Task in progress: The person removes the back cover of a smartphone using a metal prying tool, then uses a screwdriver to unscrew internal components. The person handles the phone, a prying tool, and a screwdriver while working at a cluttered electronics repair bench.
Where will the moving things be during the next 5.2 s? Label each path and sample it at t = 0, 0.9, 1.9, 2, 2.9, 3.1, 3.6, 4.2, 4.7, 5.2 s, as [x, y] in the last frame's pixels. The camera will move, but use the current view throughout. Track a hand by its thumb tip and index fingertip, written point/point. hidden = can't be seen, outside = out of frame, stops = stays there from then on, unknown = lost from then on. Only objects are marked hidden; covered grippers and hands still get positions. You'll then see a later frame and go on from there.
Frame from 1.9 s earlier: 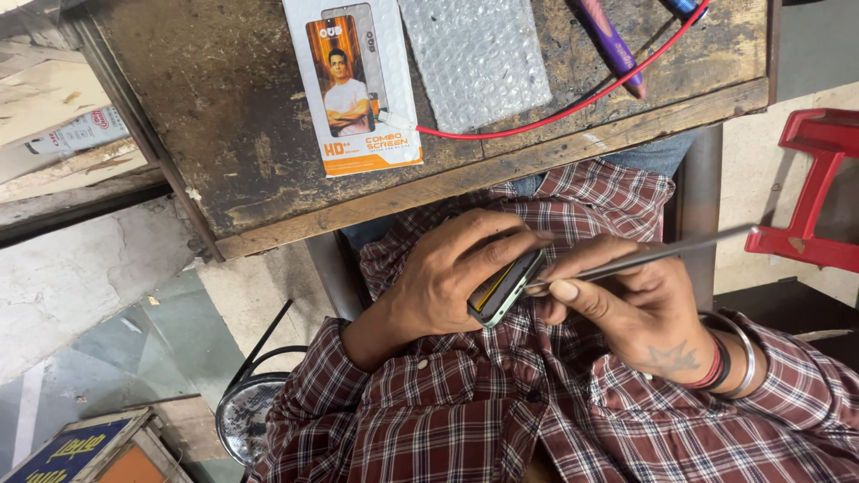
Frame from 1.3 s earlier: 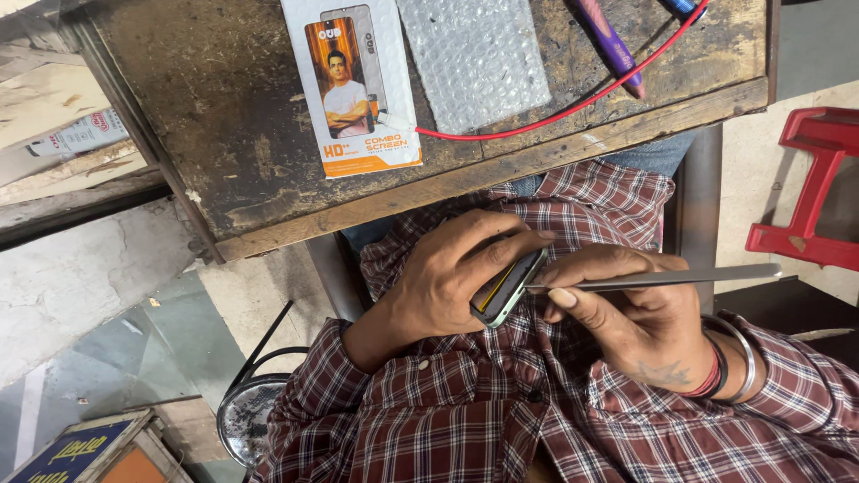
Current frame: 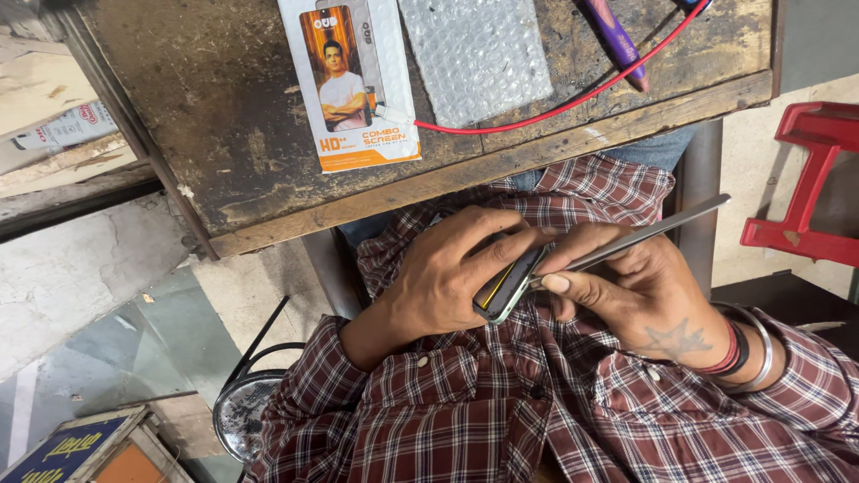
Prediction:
smartphone with open back: [511, 282] [503, 294] [334, 469] outside [351, 442] [361, 434] [328, 408] [300, 258] [385, 180] [418, 142]
metal tweezers: [631, 239] [709, 217] [785, 171] [788, 169] [773, 173] [774, 179] [779, 168] outside hidden hidden
left hand: [531, 273]/[539, 231] [533, 287]/[554, 237] outside outside outside outside outside [346, 202]/[305, 138] [376, 196]/outside [410, 199]/outside
right hand: [555, 284]/[543, 278] [657, 236]/[642, 230] [688, 163]/[674, 146] [688, 157]/[675, 138] [674, 156]/[666, 145] [675, 164]/[664, 154] [673, 161]/[663, 146] outside [411, 129]/[358, 83] [497, 126]/[489, 88]

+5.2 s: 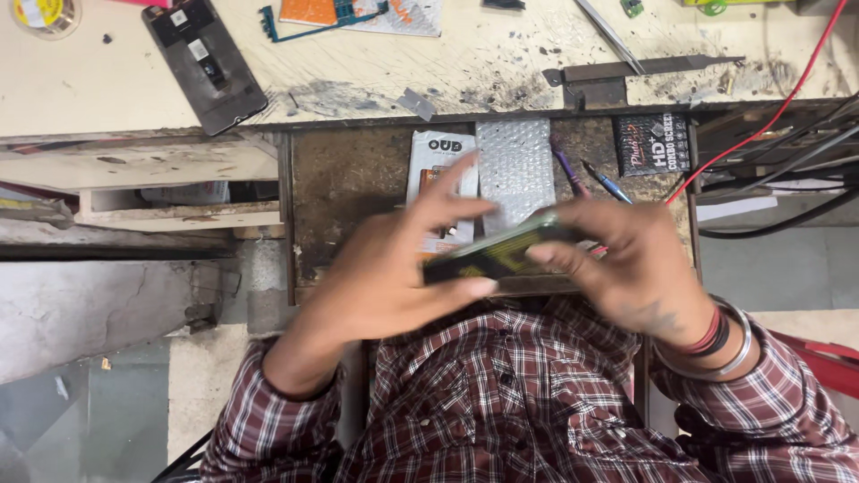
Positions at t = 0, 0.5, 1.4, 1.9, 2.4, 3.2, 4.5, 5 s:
smartphone with open back: [494, 252] [422, 227] [366, 225] [386, 222] [388, 227] [419, 191] [446, 208] [446, 204]
red charging cable: [711, 162] [711, 162] [610, 176] [638, 167] [628, 170] [625, 167] [555, 64] [562, 111]
left hand: [482, 284]/[463, 157] [416, 234]/[443, 177] [335, 228]/[384, 184] [346, 232]/[401, 180] [365, 242]/[413, 193] [374, 200]/[463, 166] [400, 192]/[493, 193] [399, 188]/[492, 188]
right hand: [540, 256]/[538, 235] [491, 255]/[488, 247] [481, 287]/[477, 272] [482, 284]/[474, 283] [482, 286]/[476, 287] [508, 260]/[512, 244] [528, 234]/[523, 215] [528, 232]/[523, 217]

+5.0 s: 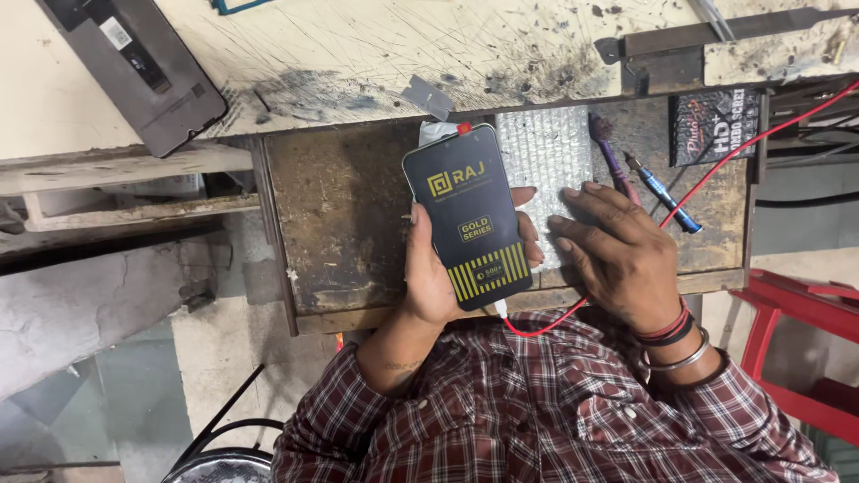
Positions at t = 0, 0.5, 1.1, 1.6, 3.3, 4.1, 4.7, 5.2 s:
smartphone with open back: [467, 217] [472, 214] [471, 215] [473, 218] [468, 215] [473, 218] [498, 239] [527, 217]
red charging cable: [689, 195] [691, 202] [692, 199] [690, 201] [677, 224] [671, 220] [720, 196] [789, 185]
left hand: [410, 201]/[522, 195] [411, 195]/[527, 194] [413, 196]/[528, 195] [413, 200]/[525, 201] [406, 211]/[525, 213] [419, 211]/[534, 213] [469, 248]/[549, 205] [474, 281]/[427, 177]
right hand: [560, 238]/[556, 222] [558, 239]/[555, 224] [560, 239]/[557, 222] [559, 237]/[556, 222] outside [585, 379]/[567, 384] [536, 300]/[522, 273] [606, 228]/[577, 203]

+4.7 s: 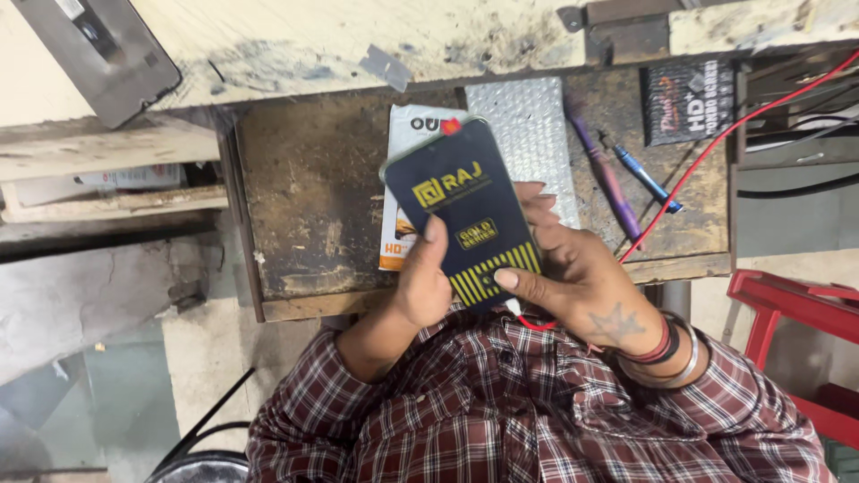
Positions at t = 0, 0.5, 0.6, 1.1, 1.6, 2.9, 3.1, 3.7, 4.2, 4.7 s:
smartphone with open back: [463, 215] [494, 192] [484, 199] [479, 205] [476, 210] [474, 216] [475, 215] [476, 210] stops
red charging cable: [691, 168] [764, 155] [754, 173] [778, 152] stops
blue precision screwdriver: [640, 174] [640, 174] [640, 174] [640, 174] [640, 174] [681, 162] [699, 136] [722, 61] outside [554, 112]
left hand: [426, 217]/[516, 179] [448, 265]/[394, 155] [445, 270]/[380, 156] [437, 272]/[405, 164] [441, 273]/[403, 166] [441, 272]/[414, 172] [444, 270]/[415, 172] [442, 265]/[427, 167] [440, 264]/[424, 175] [459, 195]/[454, 138]
right hand: [506, 280]/[492, 253] [575, 202]/[542, 175] [541, 210]/[512, 182] [529, 246]/[512, 193] [528, 252]/[533, 154] [671, 161]/[700, 145] [671, 157]/[701, 142] [686, 91]/[690, 78] [632, 13]/outside [575, 115]/[588, 99]

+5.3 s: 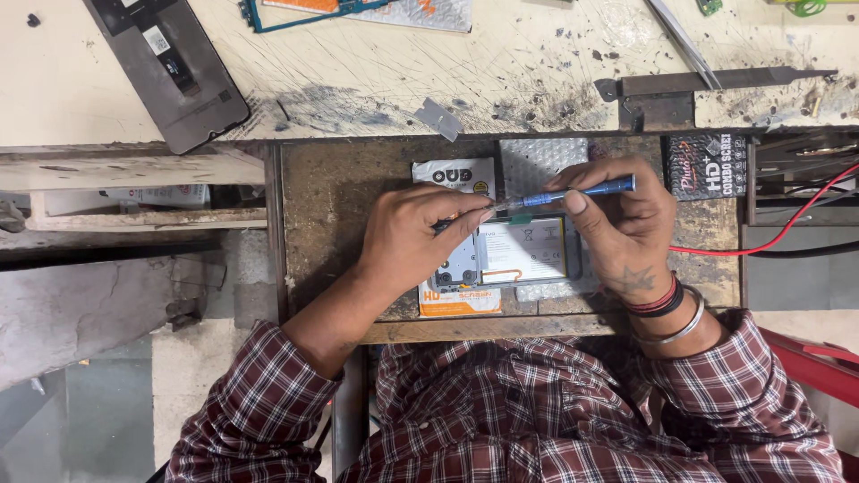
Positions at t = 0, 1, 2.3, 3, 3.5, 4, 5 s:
blue precision screwdriver: [561, 195] [552, 208] [621, 218] [600, 227] [599, 227] [600, 223] [597, 230]
left hand: [485, 215]/[484, 202] [486, 218]/[480, 205] [499, 274]/[500, 222] stops
right hand: [570, 197]/[583, 184] [555, 208]/[571, 197] [609, 225]/[641, 190] [585, 238]/[603, 207] [576, 240]/[603, 202] [578, 236]/[605, 203] [574, 238]/[597, 212]

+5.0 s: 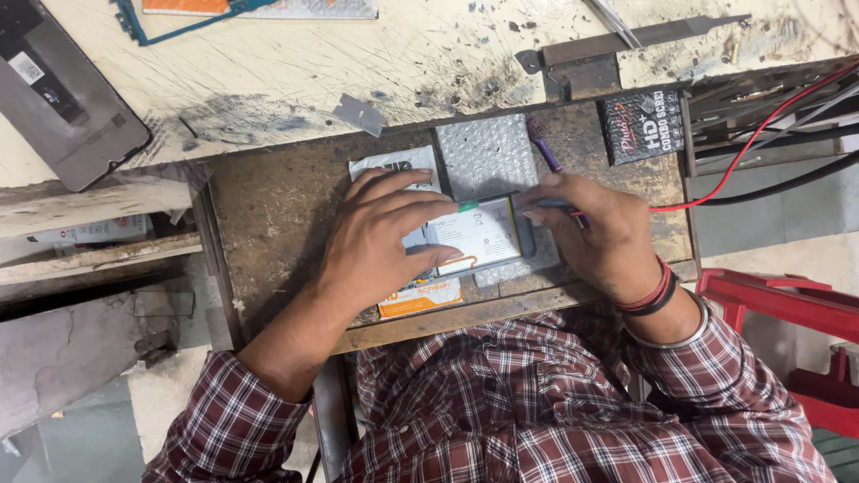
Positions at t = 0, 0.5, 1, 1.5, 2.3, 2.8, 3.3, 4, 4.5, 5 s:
blue precision screwdriver: [544, 203] [540, 187] outside [570, 62] [506, 158] [508, 163] [502, 177] [580, 175] [560, 182] [540, 191]
left hand: [454, 260]/[450, 210] [453, 256]/[450, 207] [455, 256]/[451, 208] [458, 238]/[449, 187] [445, 217]/[436, 201] [439, 212]/[431, 200] [444, 216]/[434, 200] [454, 240]/[448, 200] stops
right hand: [527, 213]/[543, 184] [525, 205]/[552, 149] [512, 6]/outside [527, 73]/[602, 12] [482, 170]/[532, 122] [483, 175]/[535, 125] [480, 190]/[526, 137] [553, 180]/[602, 131] [543, 190]/[576, 144] [531, 195]/[540, 162]

